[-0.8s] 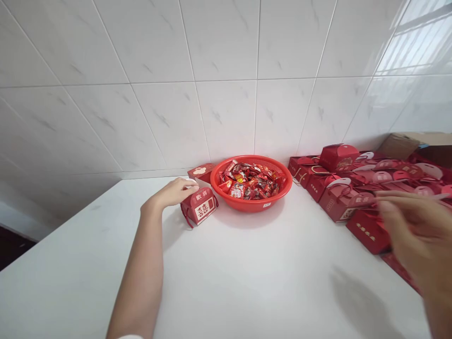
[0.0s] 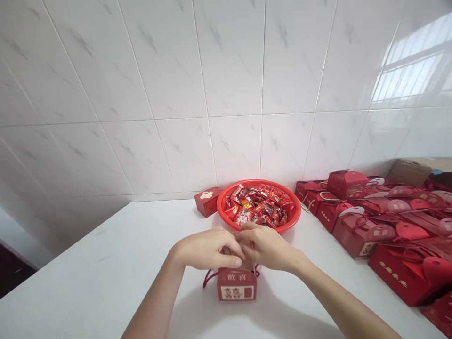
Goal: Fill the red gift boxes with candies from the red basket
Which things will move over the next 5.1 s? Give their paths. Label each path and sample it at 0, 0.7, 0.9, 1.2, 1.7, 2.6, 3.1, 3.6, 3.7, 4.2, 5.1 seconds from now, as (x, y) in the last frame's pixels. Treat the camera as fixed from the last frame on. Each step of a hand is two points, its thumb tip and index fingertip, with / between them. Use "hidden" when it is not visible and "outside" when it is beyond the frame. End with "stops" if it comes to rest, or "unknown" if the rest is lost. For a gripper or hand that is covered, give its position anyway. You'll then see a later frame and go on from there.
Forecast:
red gift box with red cord handles and cream label: (237, 279) (245, 268) (254, 267) (261, 267) (283, 269) (290, 268) stops
handful of red wrapped candies: hidden hidden hidden hidden hidden (254, 211) (254, 201) (250, 199) (249, 198) (248, 197) (245, 196)
left hand: (243, 264)/(237, 276) (219, 269)/(234, 248) (226, 270)/(241, 254) (240, 243)/(247, 236) (256, 237)/(262, 234) (259, 223)/(262, 216) (262, 201)/(258, 204) (259, 194)/(252, 202) (258, 193)/(251, 202) (260, 195)/(253, 200) (253, 192)/(249, 197)
right hand: (243, 244)/(235, 247) (268, 255)/(256, 243) (265, 209)/(258, 209) (263, 226)/(250, 208) (264, 215)/(259, 213) (263, 216)/(258, 211) (265, 192)/(266, 200) (268, 198)/(265, 194) (267, 200)/(264, 195) (268, 198)/(266, 197) (273, 203)/(267, 204)

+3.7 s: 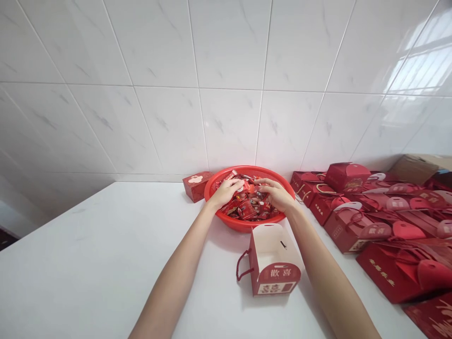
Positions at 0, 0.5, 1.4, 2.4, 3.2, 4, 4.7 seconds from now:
handful of red wrapped candies: (238, 186) (237, 185) (234, 184) (230, 179) stops
left hand: (248, 181)/(240, 191) (250, 183)/(243, 189) (243, 180)/(239, 185) (237, 176)/(235, 182) stops
right hand: (258, 190)/(255, 184) (259, 188)/(258, 186) (264, 193)/(258, 193) (272, 183)/(265, 182) (263, 179)/(259, 178) (257, 185)/(252, 188) (254, 183)/(253, 182)

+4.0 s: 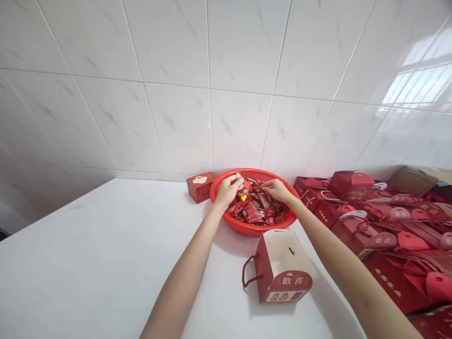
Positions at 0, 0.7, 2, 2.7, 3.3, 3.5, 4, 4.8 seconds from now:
red gift box with red cord handles and cream label: (283, 268) (283, 268) (283, 270) (279, 271) (279, 275) (279, 276) (271, 277) (272, 275)
left hand: (246, 179)/(242, 185) (245, 178)/(241, 184) (294, 235)/(292, 240) (277, 248)/(274, 252) (282, 245)/(280, 247) (282, 245)/(281, 246) (274, 253)/(271, 241) (291, 260)/(274, 283)
right hand: (263, 189)/(258, 191) (263, 187)/(260, 186) (296, 213)/(288, 213) (302, 259)/(298, 255) (294, 275)/(287, 260) (294, 281)/(282, 258) (292, 284)/(275, 249) (301, 276)/(294, 263)

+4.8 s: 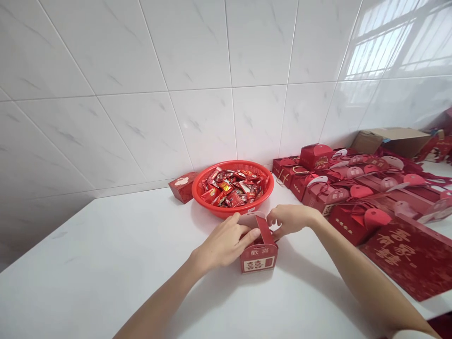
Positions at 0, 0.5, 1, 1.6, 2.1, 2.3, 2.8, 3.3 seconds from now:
red gift box with red cord handles and cream label: (258, 247) (260, 247) (260, 248) (261, 247) (262, 247) (262, 248) (265, 251) (272, 248)
left hand: (258, 227)/(251, 249) (263, 240)/(260, 212) (259, 232)/(256, 232) (258, 233)/(259, 229) (251, 236)/(257, 220) (246, 233)/(248, 220) (256, 237)/(261, 211) (278, 280)/(274, 217)
right hand: (274, 239)/(270, 231) (272, 238)/(269, 240) (271, 241)/(262, 241) (287, 210)/(277, 197) (266, 243)/(259, 236) (265, 241)/(259, 237) (265, 236)/(255, 224) (281, 218)/(273, 211)

